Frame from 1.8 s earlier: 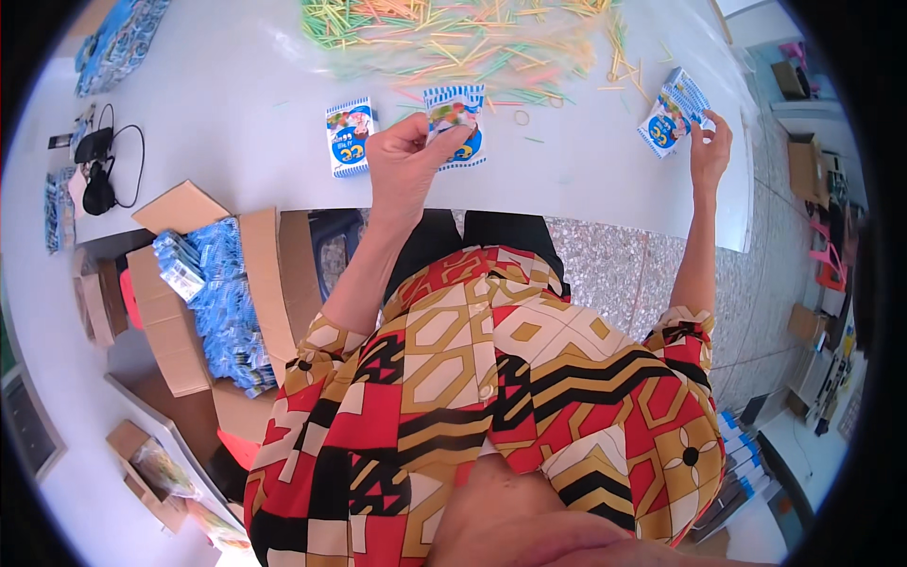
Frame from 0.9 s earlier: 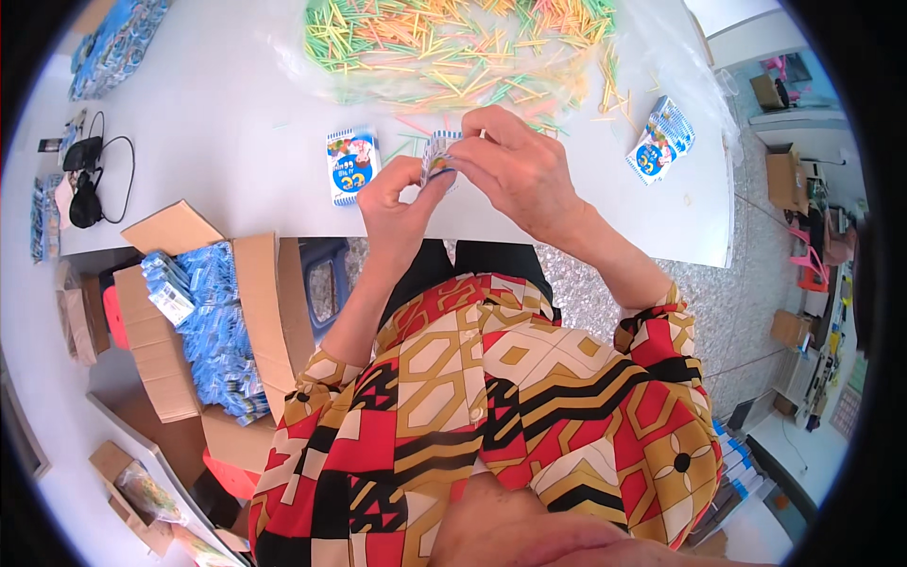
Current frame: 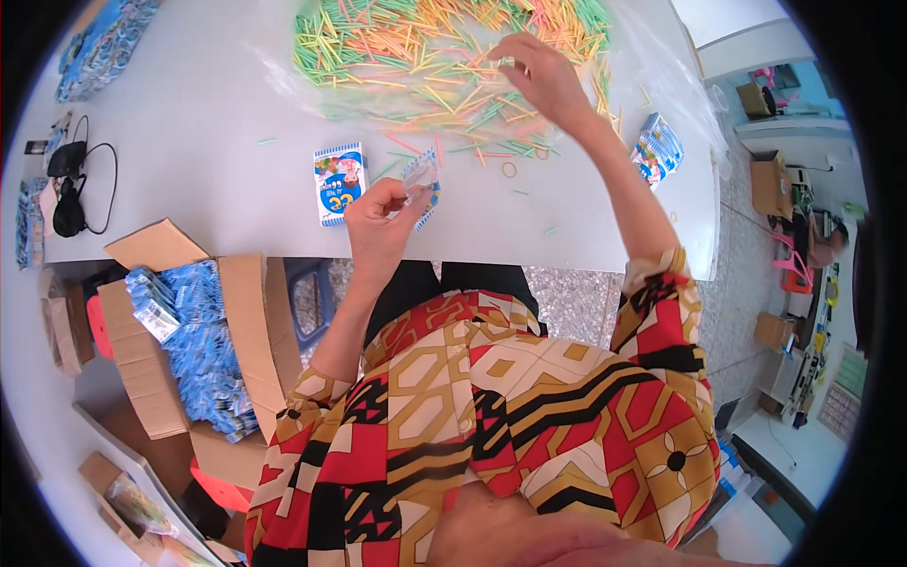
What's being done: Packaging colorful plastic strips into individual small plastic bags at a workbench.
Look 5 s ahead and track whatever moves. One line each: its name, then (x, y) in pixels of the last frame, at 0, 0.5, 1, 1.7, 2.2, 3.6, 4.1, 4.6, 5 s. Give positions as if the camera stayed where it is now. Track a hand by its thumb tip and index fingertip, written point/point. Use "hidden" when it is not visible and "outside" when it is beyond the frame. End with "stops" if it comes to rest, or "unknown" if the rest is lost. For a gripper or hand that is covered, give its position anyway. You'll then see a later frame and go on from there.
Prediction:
bunch of colorful plastic strips: hidden hidden hidden (422, 38) (461, 35) (519, 55) (473, 107) (463, 132) (462, 142)
left hand: (424, 196)/(414, 202) (419, 198)/(405, 209) (427, 203)/(416, 211) (433, 205)/(424, 212) (431, 204)/(418, 212) (424, 186)/(416, 183) (431, 187)/(422, 189) stops
right hand: (505, 71)/(496, 58) (441, 35)/(438, 27) (416, 46)/(421, 31) (423, 38)/(424, 31) (452, 39)/(461, 35) (512, 54)/(505, 57) (481, 97)/(463, 99) (463, 131)/(453, 127) (451, 151)/(445, 141)

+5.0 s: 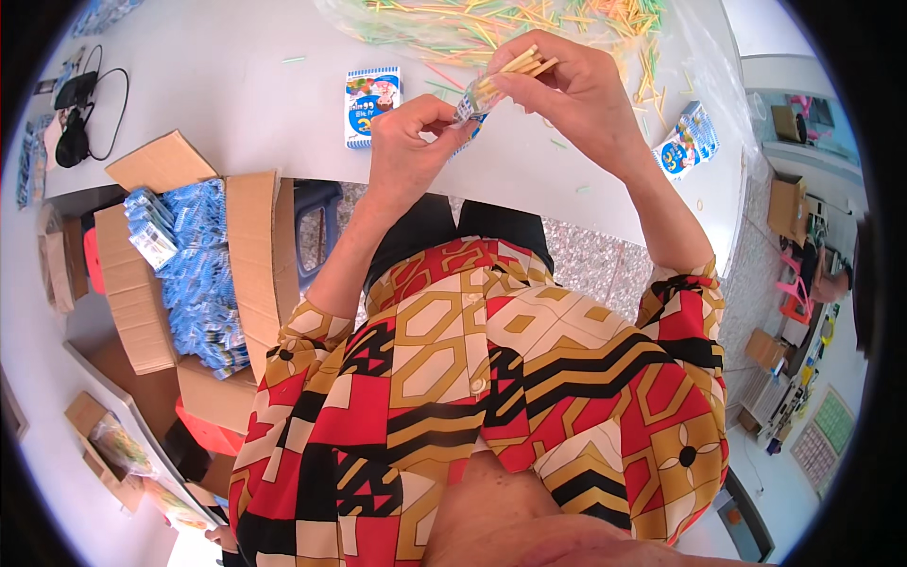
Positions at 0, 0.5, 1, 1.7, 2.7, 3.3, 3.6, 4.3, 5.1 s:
small blue and white printed bag: (472, 113) (487, 111) (472, 116) (581, 103) (667, 138) (672, 146) stops
bunch of colorful plastic strips: (513, 74) (510, 72) (479, 85) hidden hidden hidden hidden hidden hidden
bunch of empty blue and white bags: hidden hidden hidden hidden (364, 104) (450, 117) (449, 127) (433, 118) (432, 128)
left hand: (469, 128)/(457, 125) (457, 130)/(456, 121) (472, 131)/(458, 128) (430, 102)/(421, 88) (361, 98)/(333, 95) (444, 101)/(436, 91) (458, 112)/(474, 98) (455, 103)/(455, 91) (457, 122)/(456, 99)
right hand: (500, 80)/(494, 70) (501, 79)/(506, 81) (516, 72)/(503, 48) (609, 108)/(600, 93) (692, 138)/(705, 133) (466, 99)/(462, 94) (462, 99)/(453, 84) (466, 95)/(467, 89) (458, 101)/(459, 94)

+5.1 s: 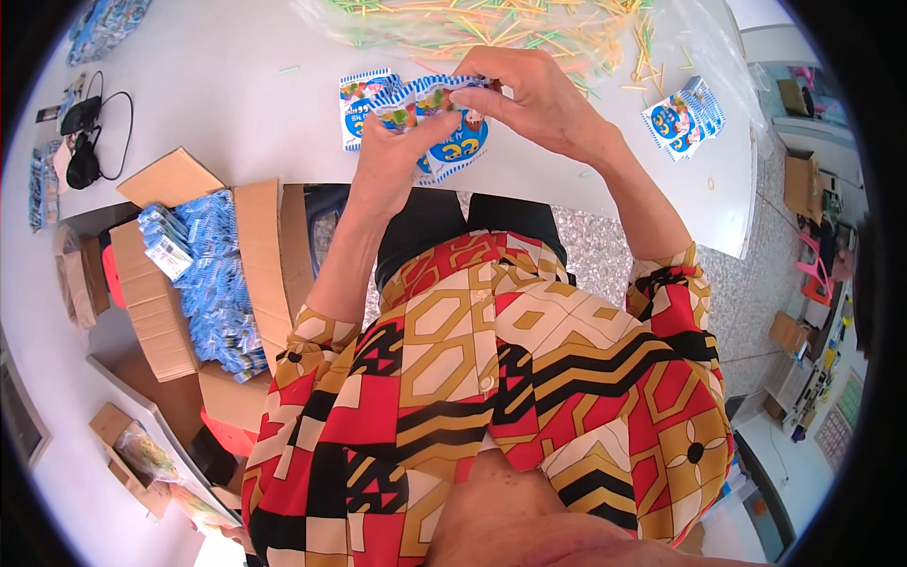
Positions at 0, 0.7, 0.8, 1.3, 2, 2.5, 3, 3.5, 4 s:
bunch of empty blue and white bags: (432, 128) (396, 121) (395, 120) (407, 133) (408, 137) (422, 125) (429, 129) stops
small blue and white printed bag: hidden (446, 122) (447, 120) (451, 134) (468, 149) (472, 121) (481, 127) (478, 134) (476, 134)
left hand: (457, 120)/(455, 96) (452, 121)/(437, 96) (452, 120)/(439, 95) (446, 134)/(419, 138) (458, 140)/(451, 119) (475, 128)/(469, 104) (483, 135)/(477, 112) (481, 141)/(476, 121) (477, 142)/(472, 117)
right hand: (456, 99)/(457, 91) (466, 103)/(457, 63) (467, 100)/(460, 62) (474, 138)/(460, 128) (469, 124)/(456, 110) outside (636, 23)/(633, 12) (637, 18)/(628, 4) (620, 5)/outside

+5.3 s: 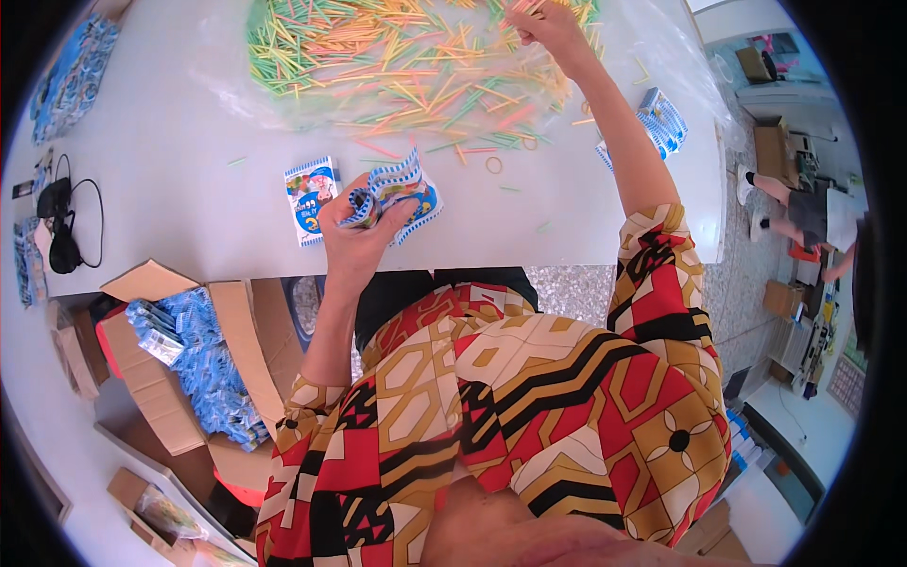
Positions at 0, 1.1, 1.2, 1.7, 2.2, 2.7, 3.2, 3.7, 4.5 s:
bunch of empty blue and white bags: (360, 207) (376, 196) (375, 197) (381, 192) (387, 193) (373, 198) (362, 199) (384, 199) (409, 196)
small blue and white printed bag: (407, 196) (397, 214) (397, 218) (392, 206) (402, 205) (387, 252) (408, 240) (581, 138) (596, 152)
bunch of colorful plastic strips: (522, 14) (470, 175) (471, 182) (464, 176) (430, 148) (408, 140) (410, 142) hidden hidden
left hand: (412, 203)/(406, 178) (425, 194)/(415, 181) (424, 195)/(414, 178) (421, 194)/(409, 187) (426, 195)/(410, 186) (426, 199)/(418, 180) (418, 200)/(410, 178) (408, 191)/(393, 173) (432, 187)/(421, 176)
right hand: (511, 15)/(520, 28) (437, 170)/(431, 160) (440, 177)/(436, 170) (442, 184)/(436, 173) (426, 152)/(421, 144) (438, 146)/(393, 129) (462, 149)/(432, 130) (574, 128)/(566, 117) (509, 133)/(502, 114)

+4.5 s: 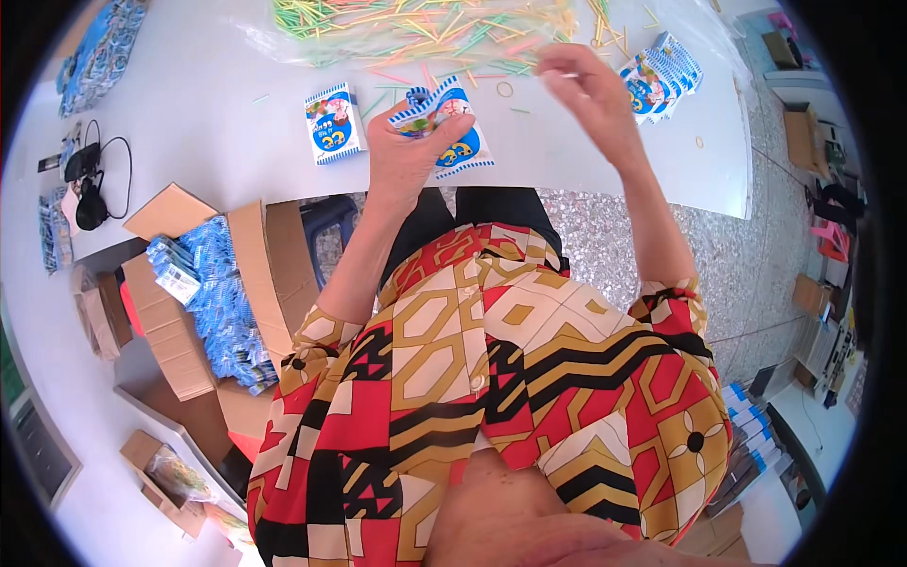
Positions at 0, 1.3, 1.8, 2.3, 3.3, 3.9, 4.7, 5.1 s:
bunch of empty blue and white bags: (442, 128) (397, 123) (393, 125) (399, 128) (404, 136) stops
left hand: (467, 119)/(457, 108) (448, 128)/(437, 113) (443, 125)/(433, 121) (447, 137)/(429, 131) (452, 138)/(433, 140) (462, 144)/(442, 148) stops
right hand: (554, 75)/(546, 56) (462, 92)/(459, 88) (475, 94)/(464, 58) (483, 122)/(471, 105) outside outside outside outside

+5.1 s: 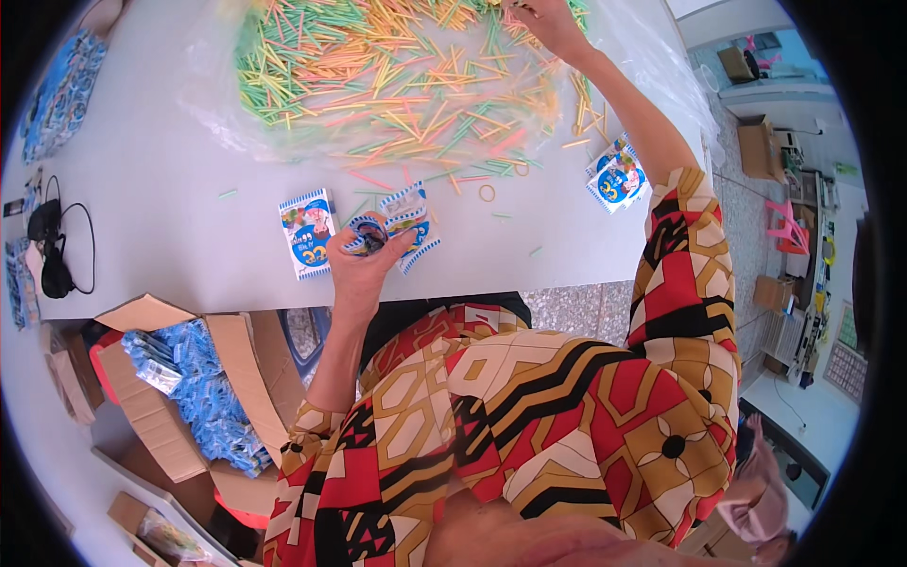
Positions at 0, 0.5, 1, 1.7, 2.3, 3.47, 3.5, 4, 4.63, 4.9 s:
bunch of empty blue and white bags: (366, 235) (368, 239) (367, 235) (369, 232) (356, 231) (360, 216) stops
small blue and white printed bag: (411, 224) (412, 229) (412, 226) (413, 225) (403, 218) (401, 203) (401, 204) (404, 209) (400, 207) (397, 203)
bunch of colorful plastic strips: (516, 9) (530, 23) (519, 36) (523, 34) (480, 70) (418, 132) (417, 135) (409, 155) (409, 159) (388, 181)
left hand: (408, 233)/(395, 234) (410, 236)/(398, 237) (409, 235)/(397, 233) (408, 232)/(399, 230) (400, 226)/(389, 226) (399, 214)/(388, 218) stops
right hand: (509, 12)/(501, 9) (537, 27)/(525, 23) (531, 45)/(520, 37) (525, 41)/(523, 35) (467, 72)/(469, 73) (404, 145)/(400, 137) (403, 148)/(400, 139) (405, 171)/(400, 159) (408, 173)/(402, 161) (404, 178)/(393, 169)

